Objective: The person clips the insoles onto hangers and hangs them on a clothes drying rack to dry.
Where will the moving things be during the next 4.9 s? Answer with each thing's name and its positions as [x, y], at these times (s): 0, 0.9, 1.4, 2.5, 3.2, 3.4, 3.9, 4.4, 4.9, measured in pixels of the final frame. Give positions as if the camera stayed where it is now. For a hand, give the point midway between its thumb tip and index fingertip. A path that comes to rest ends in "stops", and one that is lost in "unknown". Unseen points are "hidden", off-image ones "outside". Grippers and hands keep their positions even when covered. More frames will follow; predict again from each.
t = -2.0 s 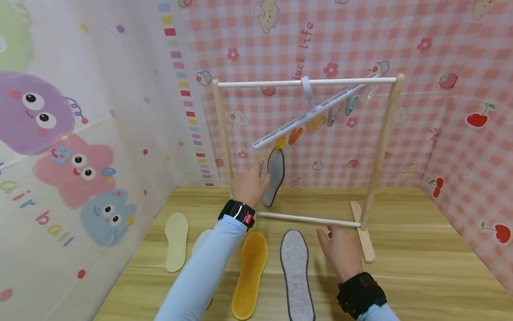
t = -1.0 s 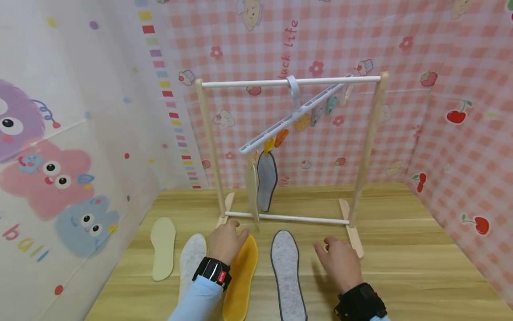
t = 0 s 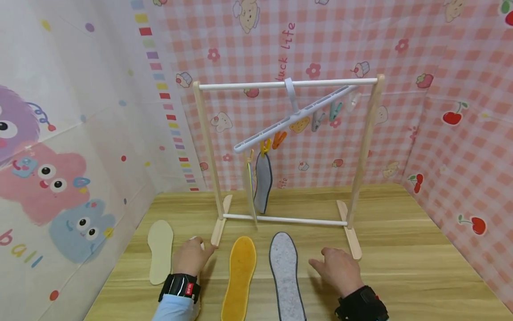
cream insole with blue back: [160, 251] [160, 251] [164, 249] [165, 247] [166, 241] [167, 239] [167, 238] [167, 235] [162, 230]
left hand: [210, 241] [172, 239] [163, 242] [165, 240] [166, 238] [165, 237] [164, 234] [159, 230] [159, 228]
right hand: [313, 254] [314, 261] stops

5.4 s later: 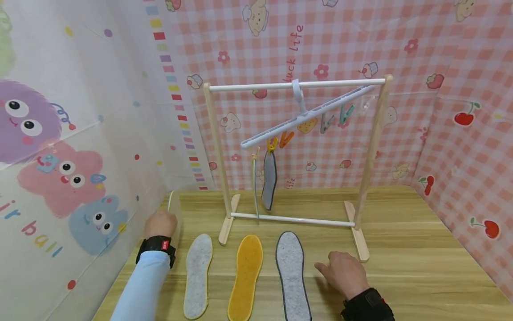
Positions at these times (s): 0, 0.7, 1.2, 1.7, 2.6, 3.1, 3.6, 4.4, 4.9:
cream insole with blue back: [176, 218] [199, 207] [219, 204] [240, 198] [273, 186] [278, 180] [282, 173] [285, 171] [285, 169]
left hand: [174, 218] [198, 208] [217, 203] [240, 201] [270, 190] [275, 184] [280, 178] stops
right hand: [319, 261] [319, 258] [321, 255] [321, 247] [319, 214] [306, 176] [295, 150] [281, 141] [284, 137]

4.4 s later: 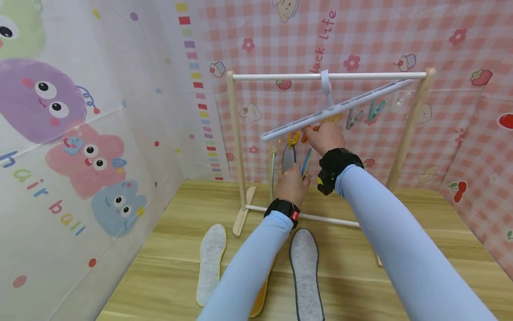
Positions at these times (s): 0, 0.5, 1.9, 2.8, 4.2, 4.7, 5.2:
left hand: [301, 173] [301, 173] [296, 174] [278, 184] [271, 196] [271, 205] [271, 217]
right hand: [303, 135] [307, 131] [307, 145] [319, 163] [324, 197] [326, 211] [319, 232]

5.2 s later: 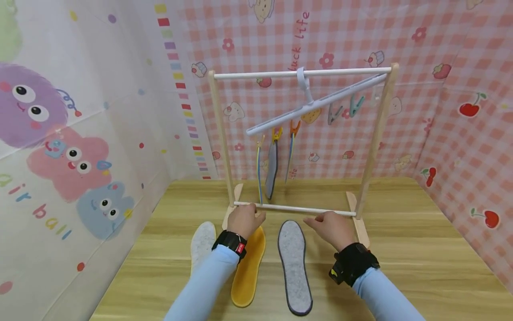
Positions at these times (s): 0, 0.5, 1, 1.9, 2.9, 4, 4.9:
light gray insole with yellow back: [201, 249] [201, 249] [201, 249] [201, 249] [209, 253] [211, 249] [223, 223]
left hand: [259, 211] [259, 221] [243, 226] [213, 235] [205, 241] [207, 237] [221, 214]
right hand: [304, 221] [310, 234] [318, 242] [319, 251] [319, 253] [320, 251] [321, 247]

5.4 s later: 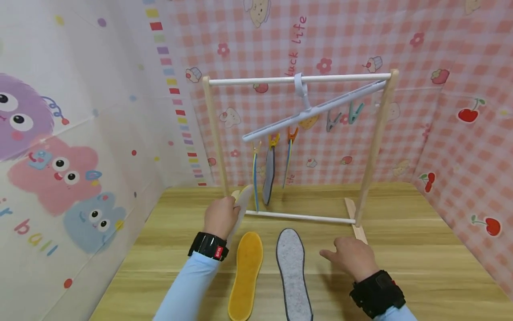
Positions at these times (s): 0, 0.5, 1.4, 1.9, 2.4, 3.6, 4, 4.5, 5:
light gray insole with yellow back: [238, 217] [261, 197] [282, 184] [291, 175] [300, 162] [307, 157] stops
white hanger with colorful clips: [308, 112] [308, 112] [308, 112] [308, 112] [308, 112] [299, 113] [293, 116] [288, 117] [286, 116]
left hand: [237, 205] [258, 193] [279, 180] [289, 173] [296, 163] [303, 160] [297, 161] [300, 158] [301, 158]
right hand: [324, 251] [325, 240] [330, 213] [332, 189] [331, 150] [318, 127] [311, 127] [307, 131] [305, 131]

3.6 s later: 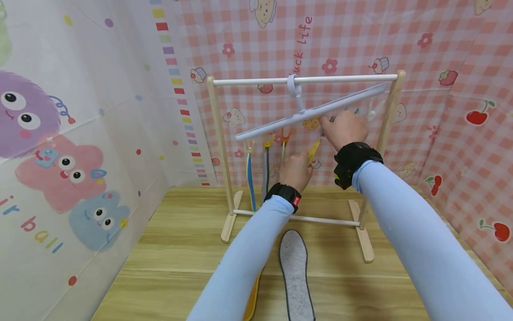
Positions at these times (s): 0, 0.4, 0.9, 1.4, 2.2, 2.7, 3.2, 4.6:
white hanger with colorful clips: [304, 114] [297, 117] [293, 117] [290, 117] [290, 118] [294, 114] stops
left hand: [307, 161] [301, 162] [304, 159] [305, 159] [304, 174] [297, 188] [289, 200] [268, 220]
right hand: [323, 128] [316, 128] [311, 132] [309, 133] [309, 152] [311, 170] [312, 177] [326, 231]

